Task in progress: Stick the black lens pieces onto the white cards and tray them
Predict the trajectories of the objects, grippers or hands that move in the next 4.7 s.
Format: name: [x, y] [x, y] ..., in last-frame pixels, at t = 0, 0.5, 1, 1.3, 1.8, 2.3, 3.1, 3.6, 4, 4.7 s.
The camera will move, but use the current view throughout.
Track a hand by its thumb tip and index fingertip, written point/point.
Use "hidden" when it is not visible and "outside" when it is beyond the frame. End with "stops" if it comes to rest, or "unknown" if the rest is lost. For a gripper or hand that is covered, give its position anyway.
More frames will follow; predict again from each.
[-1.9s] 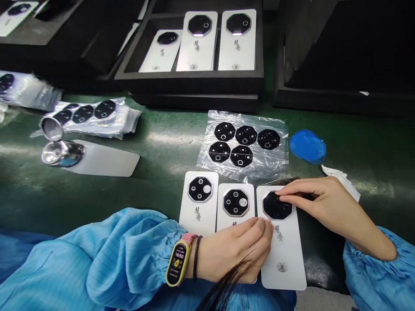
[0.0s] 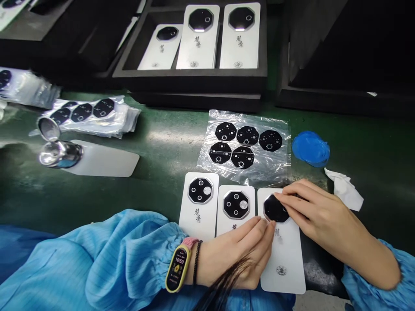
black octagonal lens piece: [277, 207] [277, 206] [278, 208] [278, 208] [288, 217] [291, 248] [291, 261] [303, 261] [300, 259] [294, 263]
white phone-back card: [280, 240] [280, 240] [280, 240] [280, 240] [279, 245] [275, 255] [274, 277] [289, 273] [289, 269] [282, 265]
left hand: [262, 255]/[271, 236] [263, 249]/[269, 234] [264, 254]/[270, 235] [261, 252]/[274, 233] [265, 229]/[271, 222] [277, 246]/[265, 257] [276, 249]/[269, 272] [279, 247]/[278, 269] [284, 250]/[265, 271] [288, 265]/[293, 261]
right hand: [289, 197]/[273, 201] [299, 199]/[274, 198] [304, 191]/[281, 194] [311, 190]/[295, 194] [300, 204]/[295, 200] [311, 230]/[307, 241] [287, 238]/[302, 261] [335, 249]/[305, 264] [310, 246]/[305, 265] [307, 250]/[310, 275]

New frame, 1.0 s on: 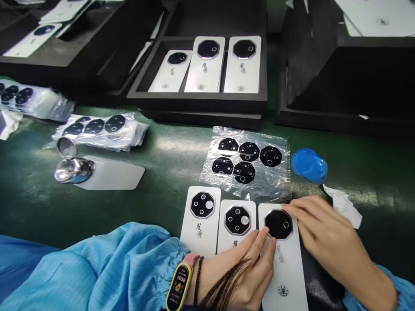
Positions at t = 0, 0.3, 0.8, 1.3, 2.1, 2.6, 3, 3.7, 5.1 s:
black octagonal lens piece: [279, 224] [279, 224] [289, 236] [291, 270] [292, 283] [303, 284] [300, 281] [295, 286] outside
white phone-back card: [281, 257] [281, 257] [281, 264] [277, 276] [276, 300] [292, 295] [291, 290] [284, 287] outside
left hand: [265, 272]/[271, 252] [263, 269]/[275, 250] [267, 248]/[272, 240] [278, 268]/[267, 278] [277, 270]/[271, 293] [281, 269]/[280, 290] [286, 273]/[267, 293] [289, 289]/[294, 283] [300, 308]/outside
right hand: [303, 209]/[282, 210] [311, 207]/[295, 210] [300, 223]/[296, 217] [310, 251]/[307, 262] [288, 259]/[303, 283] [332, 275]/[306, 287] [310, 268]/[306, 287] [307, 272]/[311, 299] unknown

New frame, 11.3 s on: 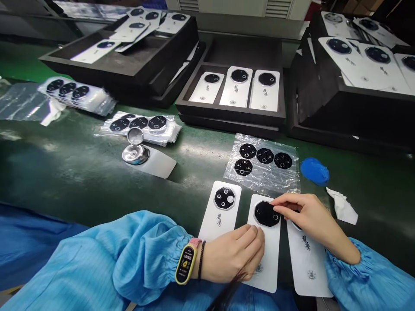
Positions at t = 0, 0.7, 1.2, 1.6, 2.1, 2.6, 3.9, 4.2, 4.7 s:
right hand: [274, 205]/[269, 209] [272, 203]/[265, 206] [273, 201]/[264, 207] [272, 201]/[266, 207] [272, 199]/[264, 207] [277, 204]/[263, 208] [284, 201]/[276, 203] [290, 200]/[282, 205] [283, 203]/[274, 204]

